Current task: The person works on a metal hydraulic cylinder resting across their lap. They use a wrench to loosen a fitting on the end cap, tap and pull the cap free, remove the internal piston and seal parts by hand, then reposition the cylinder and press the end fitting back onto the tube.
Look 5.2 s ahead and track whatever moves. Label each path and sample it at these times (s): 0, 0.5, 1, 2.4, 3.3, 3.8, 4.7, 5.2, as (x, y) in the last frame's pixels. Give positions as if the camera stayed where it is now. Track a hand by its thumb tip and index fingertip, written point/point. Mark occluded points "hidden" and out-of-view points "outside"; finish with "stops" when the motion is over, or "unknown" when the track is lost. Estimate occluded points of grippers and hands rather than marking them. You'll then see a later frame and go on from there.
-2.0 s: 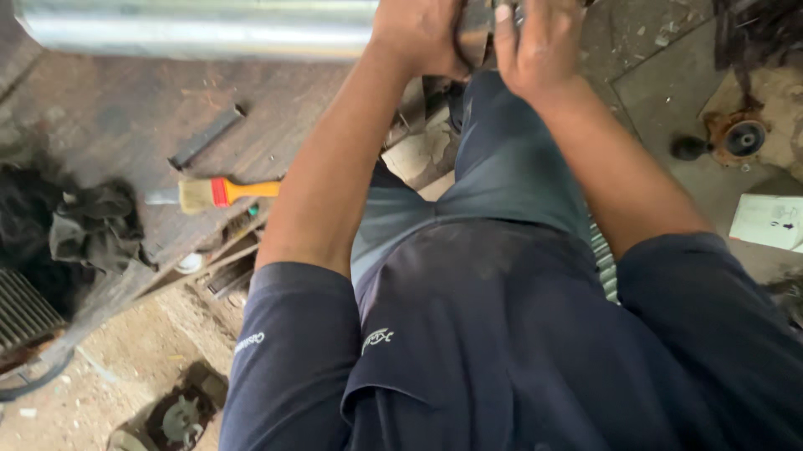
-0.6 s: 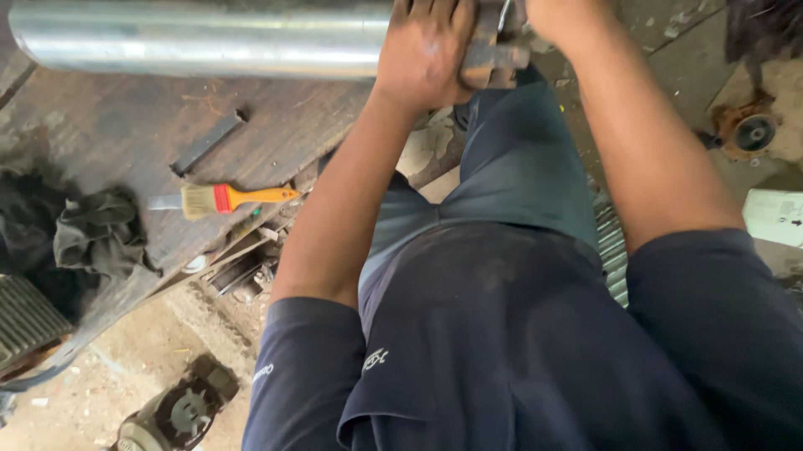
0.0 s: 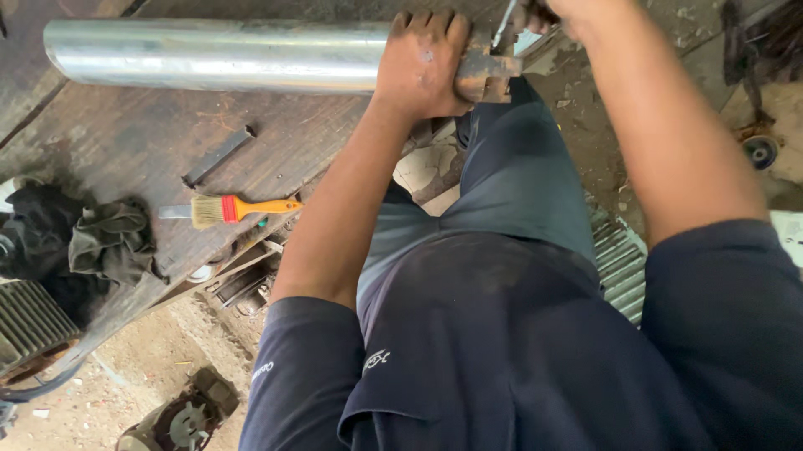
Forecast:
rusty notched end cap: (486, 73) (484, 66) (487, 77) (483, 58) (484, 55) (483, 67) stops
L-shaped socket wrench: (506, 23) (494, 96) (506, 21) (492, 71) (494, 72) (501, 4) (495, 7) (560, 32)
left hand: (468, 101)/(457, 33) (466, 98)/(463, 16) (470, 105)/(460, 39) (468, 106)/(462, 26) (463, 102)/(463, 18) (468, 100)/(459, 24) stops
right hand: outside/(510, 13) (485, 105)/(494, 95) outside/(513, 16) (494, 81)/(499, 61) (487, 95)/(494, 78) outside outside (556, 19)/(562, 18)

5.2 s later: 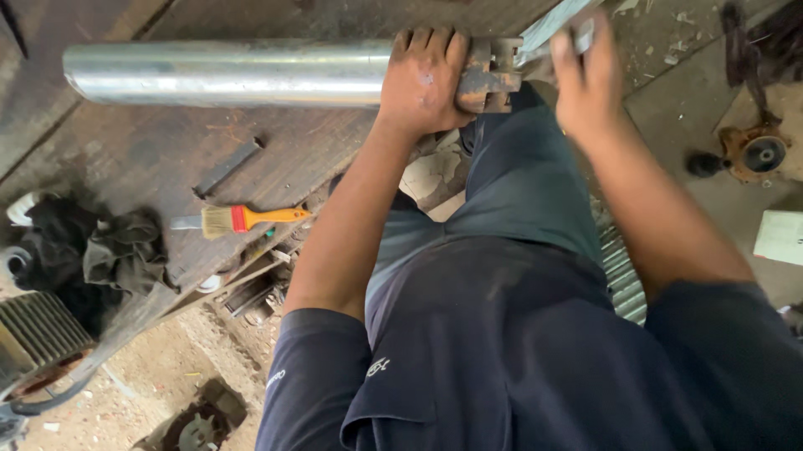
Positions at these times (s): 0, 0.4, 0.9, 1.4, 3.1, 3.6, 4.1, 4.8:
L-shaped socket wrench: (558, 45) (494, 22) (528, 22) (524, 92) (549, 38) (525, 38) (505, 39) (508, 41)
right hand: (554, 33)/(560, 32) outside/(496, 15) outside (519, 111)/(517, 94) (543, 35)/(544, 38) unknown

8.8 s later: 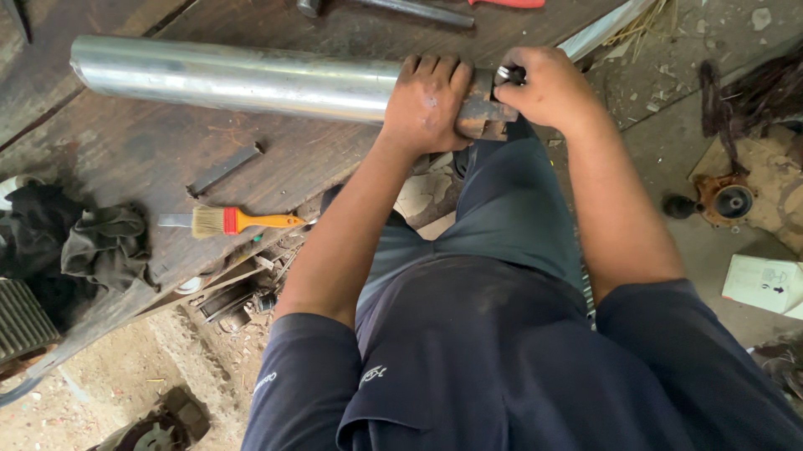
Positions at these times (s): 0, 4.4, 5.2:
shiny steel cylinder tube: (266, 83) (302, 58) (257, 82)
rusty notched end cap: (484, 108) (465, 126) (482, 100)
L-shaped socket wrench: (509, 75) outside (519, 97)
left hand: (467, 140)/(466, 66) (458, 150)/(450, 80) (383, 134)/(319, 82)
right hand: (502, 91)/(508, 73) outside (475, 126)/(511, 55)

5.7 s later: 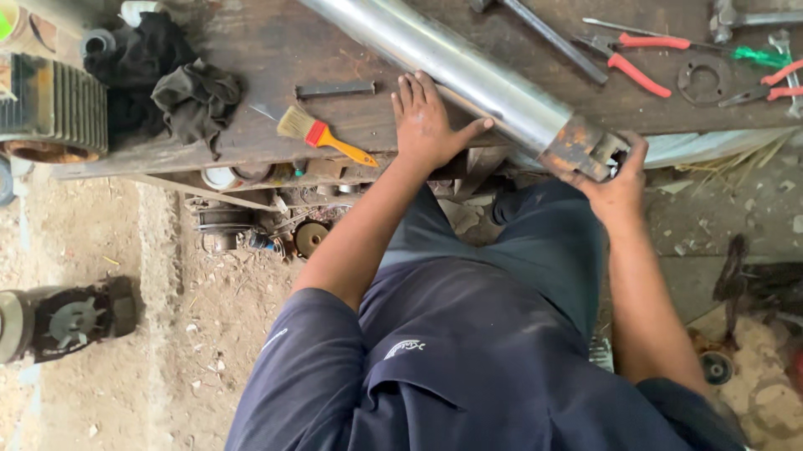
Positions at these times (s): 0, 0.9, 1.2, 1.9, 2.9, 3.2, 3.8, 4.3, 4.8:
shiny steel cylinder tube: (433, 56) (397, 70) (388, 92) (411, 87) (427, 132) (428, 132) (432, 134) (435, 140) (439, 143)
rusty notched end cap: (585, 153) (475, 204) (464, 215) (489, 191) (469, 187) (470, 186) (473, 190) stops
L-shaped socket wrench: (619, 159) (516, 211) hidden hidden hidden hidden hidden hidden hidden
steel-handled hammer: (533, 25) (533, 25) (533, 25) (530, 48) (558, 207) (564, 201) (548, 202) (558, 202) (546, 205)
left hand: (490, 124)/(414, 72) (426, 112)/(356, 93) (421, 145)/(385, 160) (490, 186)/(490, 181) (457, 176)/(469, 165) (459, 179)/(469, 167) (466, 182)/(471, 167) (463, 185)/(467, 168) (465, 187)/(471, 174)
right hand: (561, 171)/(620, 134) (498, 236)/(504, 183) unknown

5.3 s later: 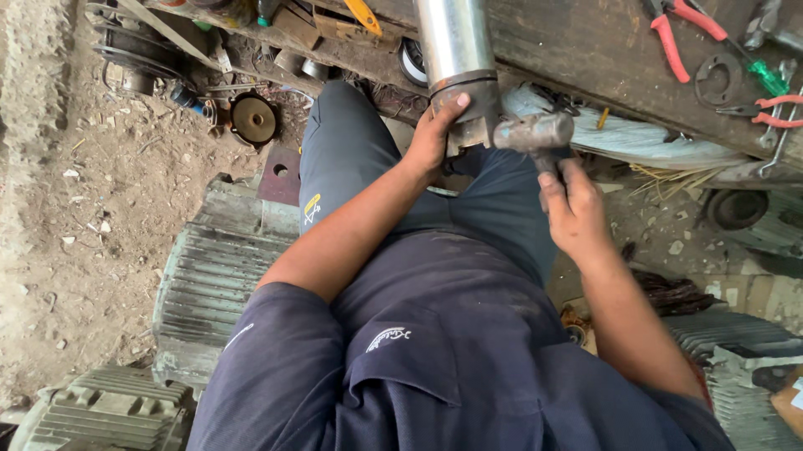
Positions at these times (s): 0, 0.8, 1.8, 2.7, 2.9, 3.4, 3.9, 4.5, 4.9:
shiny steel cylinder tube: (453, 33) (452, 32) (458, 35) (453, 37) (454, 37) (459, 34) (465, 60) (471, 68) (471, 71)
rusty notched end cap: (468, 111) (467, 115) (472, 119) (471, 137) (471, 139) (478, 149) (480, 165) stops
steel-handled hammer: (542, 153) (540, 160) (534, 159) (548, 168) (567, 162) (609, 32) outside stops
left hand: (460, 98)/(469, 92) (458, 101)/(467, 94) (463, 101)/(475, 99) (463, 120)/(466, 97) (464, 121)/(464, 96) (470, 133)/(466, 107) (474, 151)/(469, 126) (479, 157)/(474, 126) (439, 124)/(476, 121)
right hand: (546, 176)/(549, 178) (546, 182)/(548, 188) (545, 180)/(551, 181) (554, 188)/(550, 196) (573, 180)/(566, 187) (590, 29)/(612, 13) (541, 50)/(570, 21) (480, 175)/(511, 115) (481, 173)/(511, 117)

